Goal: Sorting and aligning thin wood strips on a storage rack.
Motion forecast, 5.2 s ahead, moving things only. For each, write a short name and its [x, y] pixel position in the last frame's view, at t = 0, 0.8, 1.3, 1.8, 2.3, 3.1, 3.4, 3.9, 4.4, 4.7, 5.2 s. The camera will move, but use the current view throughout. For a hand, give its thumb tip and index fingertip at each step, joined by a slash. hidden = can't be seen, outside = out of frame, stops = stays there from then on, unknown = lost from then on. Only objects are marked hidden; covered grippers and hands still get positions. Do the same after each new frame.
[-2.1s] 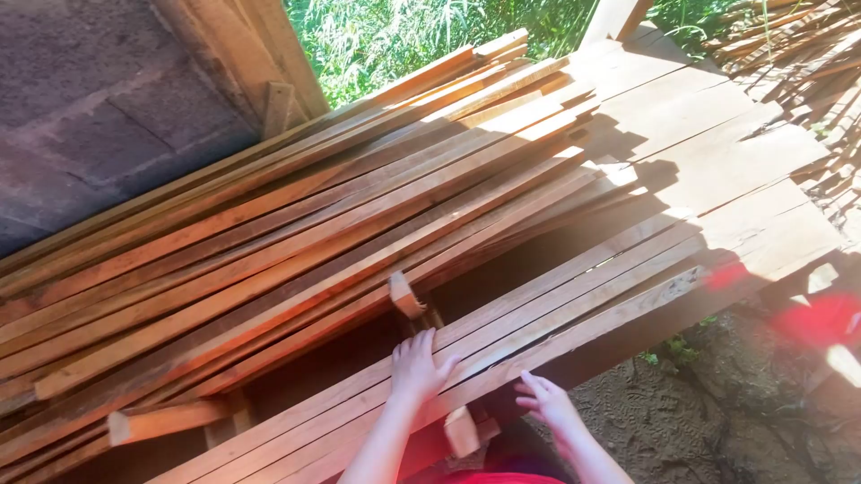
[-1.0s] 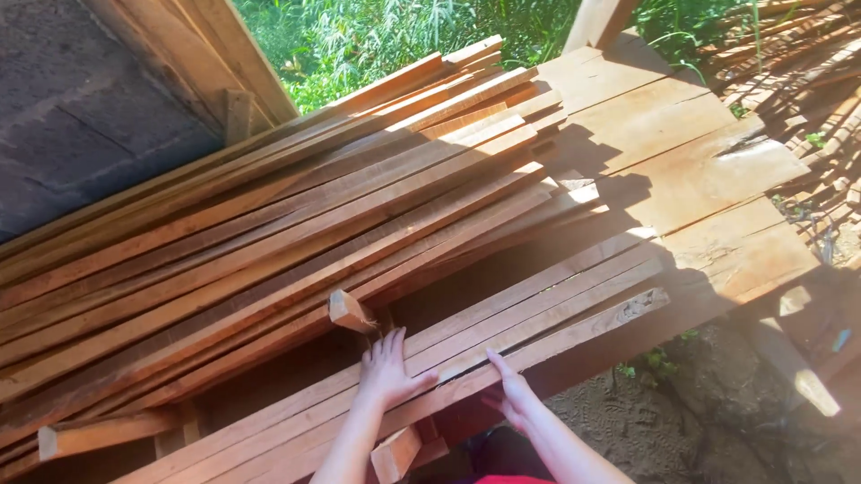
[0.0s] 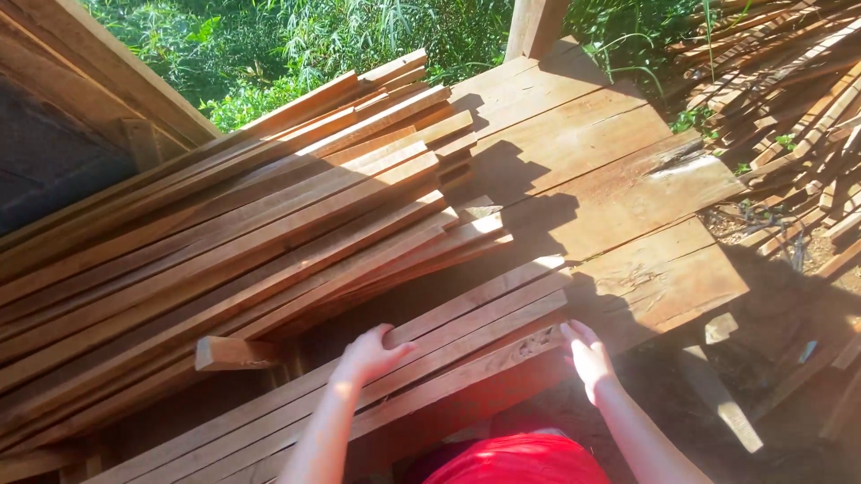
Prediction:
wood strip with rough knotted end: [343, 430] [337, 447] [325, 460] [342, 447] [311, 460] [316, 460] [311, 465] [311, 465] outside outside outside
wood strip with pale streak: [336, 414] [327, 431] [327, 431] [327, 431] [327, 431] [327, 431] [327, 431] [327, 431] outside outside outside
thin plain wood strip: [330, 398] [319, 413] [319, 413] [319, 413] [319, 413] [319, 413] [319, 413] [319, 413] [211, 476] [220, 463] [225, 462]
wood strip with pointed tip: [323, 379] [311, 396] [311, 396] [311, 396] [311, 396] [311, 396] [311, 396] [311, 396] [209, 453] [217, 440] [224, 439]
left hand: [413, 347]/[386, 325] [444, 375]/[402, 328] [441, 406]/[398, 340] [444, 377]/[399, 333] [444, 375]/[399, 331] [442, 375]/[400, 331] [438, 367]/[399, 332] [415, 446]/[433, 460] [316, 459]/[345, 439] [319, 454]/[342, 435] [324, 450]/[343, 433]
right hand: [567, 330]/[574, 323] [570, 324]/[572, 319] [563, 327]/[575, 321] [567, 343]/[574, 336] [535, 350]/[548, 343] [558, 331]/[584, 319] [557, 345]/[576, 324] [426, 374]/[422, 344] [324, 413]/[356, 381] [303, 427]/[332, 388] [320, 422]/[339, 382]

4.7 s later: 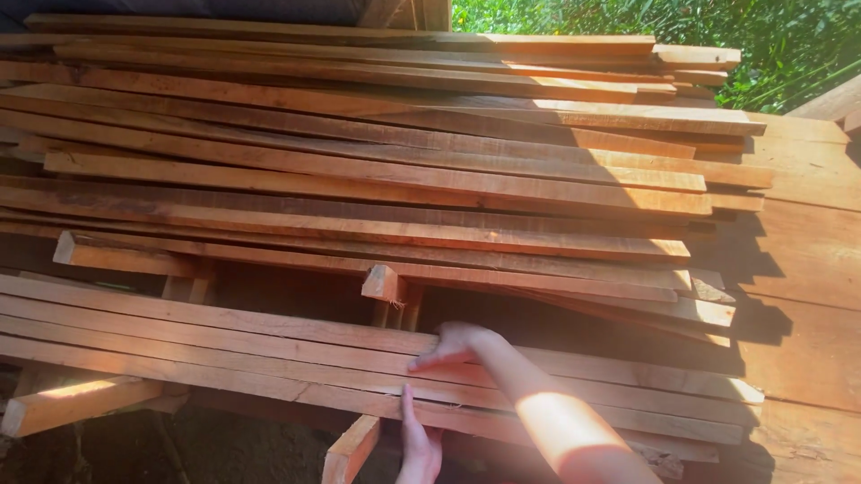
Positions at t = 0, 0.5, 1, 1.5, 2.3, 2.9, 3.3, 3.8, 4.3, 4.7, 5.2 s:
wood strip with rough knotted end: [296, 391] [298, 392] [326, 389] [314, 393] [326, 392] [328, 399] [329, 393] [344, 410] [461, 450] [415, 429] [398, 431]
wood strip with pale streak: [330, 375] [332, 377] [347, 373] [341, 377] [353, 376] [356, 383] [358, 378] [458, 427] stops
thin plain wood strip: [336, 355] [338, 356] [354, 353] [347, 356] [360, 355] [364, 363] [366, 357] [352, 318] stops
wood strip with pointed tip: [343, 333] [345, 334] [368, 333] [354, 335] [367, 333] [372, 341] [375, 336] [355, 299] stops
left hand: [403, 392]/[420, 382] [410, 393]/[423, 382] [419, 389]/[431, 380] [415, 389]/[430, 379] [438, 409]/[442, 399] [437, 420]/[431, 405] [440, 415]/[442, 410] [535, 457]/[513, 463] [543, 460]/[549, 382] [536, 461]/[548, 384] [536, 463]/[546, 387]
right hand: [412, 369]/[438, 339] [427, 374]/[446, 338] [448, 364]/[472, 337] [426, 369]/[449, 336] [443, 372]/[462, 338] [446, 377]/[463, 344] [446, 376]/[463, 343] [569, 403]/[580, 382] outside outside/[657, 473] [747, 483]/outside

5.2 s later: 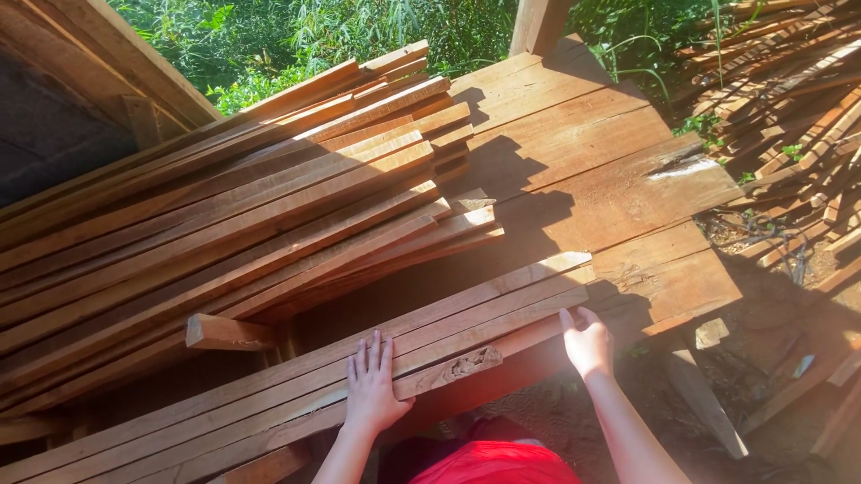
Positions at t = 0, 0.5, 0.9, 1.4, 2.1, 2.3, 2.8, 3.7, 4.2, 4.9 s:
wood strip with rough knotted end: [262, 442] [262, 442] [262, 442] [262, 442] outside outside outside outside outside outside
wood strip with pale streak: [296, 407] [296, 407] [296, 407] [296, 407] outside outside outside [220, 480] [247, 475] [329, 405]
thin plain wood strip: [289, 390] [289, 390] [289, 390] [289, 390] [258, 453] [259, 461] [222, 456] [254, 452] [258, 451] [322, 387]
wood strip with pointed tip: [285, 372] [285, 372] [285, 372] [285, 372] [223, 435] [225, 443] [192, 439] [235, 432] [243, 431] [314, 369]
left hand: [411, 399]/[385, 336] [408, 397]/[386, 337] [404, 378]/[375, 350] outside outside outside outside/[121, 478] outside/[166, 479] outside/[185, 482] [239, 472]/[260, 472]
right hand: [562, 313]/[580, 310] [556, 316]/[569, 312] [498, 320]/[517, 294] [201, 432]/[203, 419] [87, 477]/[145, 433] outside/[130, 435] [42, 475]/[109, 430] [85, 467]/[149, 435] [92, 463]/[149, 436] [295, 410]/[302, 378]

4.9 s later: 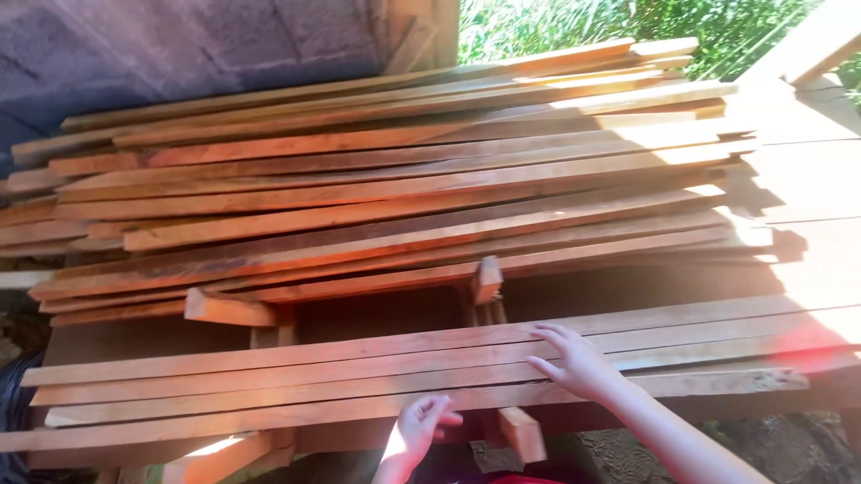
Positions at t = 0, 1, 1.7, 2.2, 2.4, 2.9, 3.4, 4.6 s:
wood strip with rough knotted end: [390, 406] [495, 397] [424, 393] stops
left hand: [443, 400]/[452, 405] [617, 362]/[566, 315] [609, 358]/[566, 314] [618, 360]/[571, 316] [620, 359]/[574, 315] [616, 355]/[574, 312] [622, 359]/[581, 318] [746, 389]/[723, 331]
right hand: [533, 363]/[534, 333] [822, 392]/[820, 382] outside [860, 372]/[858, 365] [794, 382]/[790, 370] [777, 390]/[769, 370] [731, 388]/[734, 373] [797, 374]/[782, 362]

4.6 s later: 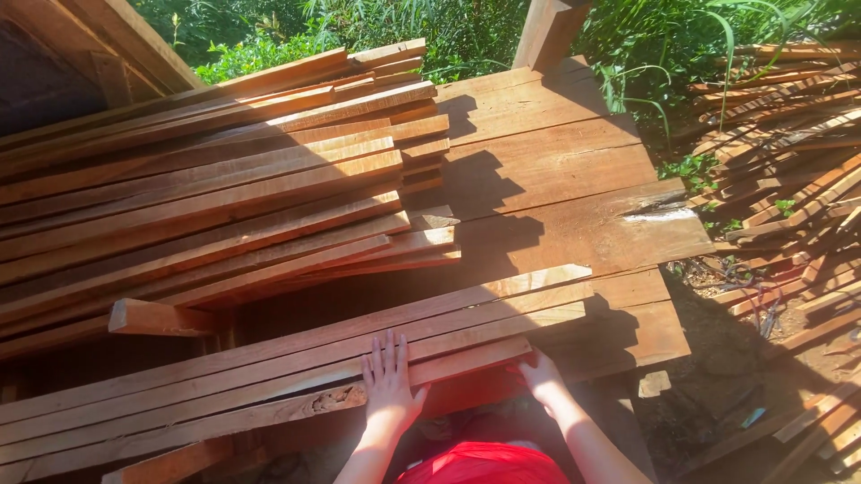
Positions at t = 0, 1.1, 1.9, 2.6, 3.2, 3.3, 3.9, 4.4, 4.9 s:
wood strip with pale streak: [276, 389] [276, 389] [276, 389] [283, 383] [289, 381] [291, 379] [293, 377] [290, 378] [284, 388]
right hand: [516, 361]/[513, 351] [499, 364]/[500, 361] [514, 343]/[508, 334] [530, 338]/[529, 342] [539, 335]/[538, 339] [539, 335]/[537, 339] [608, 324]/[612, 300] [603, 318]/[605, 302] [548, 335]/[544, 320]

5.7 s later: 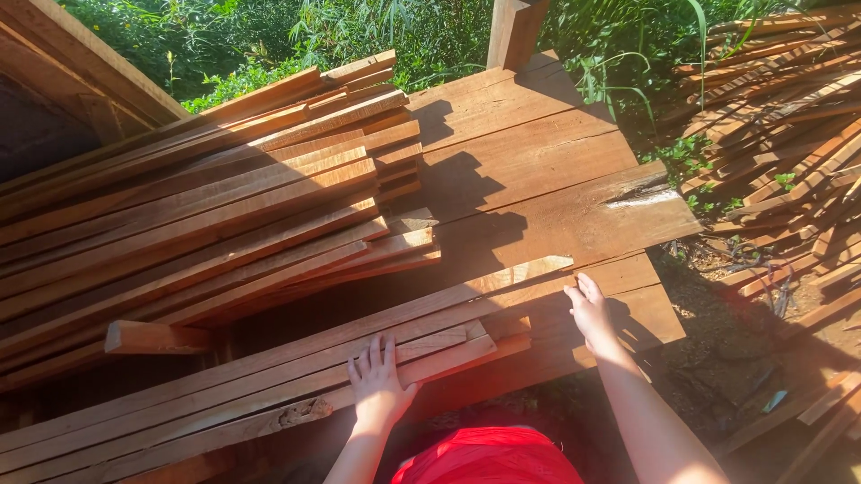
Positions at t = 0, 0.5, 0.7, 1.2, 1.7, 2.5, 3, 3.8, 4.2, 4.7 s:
thin plain wood strip: [276, 376] [266, 376] [265, 377] [267, 373] [228, 392] [213, 381] [276, 367] stops
wood strip with pointed tip: [269, 359] [269, 359] [269, 359] [269, 359] [269, 359] [269, 359] [269, 359] [269, 359] [298, 345] [254, 362]
left hand: [417, 386]/[387, 334] [417, 384]/[386, 332] [417, 384]/[385, 333] [419, 382]/[373, 335] [426, 387]/[394, 322] [408, 388]/[384, 323] [427, 375]/[382, 323] [469, 351]/[421, 307] [466, 351]/[418, 308] [436, 341]/[388, 305]
right hand: [569, 285]/[585, 272] [560, 288]/[576, 272] [557, 288]/[575, 271] [549, 301]/[565, 276] [479, 337]/[482, 302] [487, 308]/[495, 311] [486, 311]/[486, 314] [541, 295]/[542, 296] [564, 279]/[570, 256] [499, 299]/[497, 287]

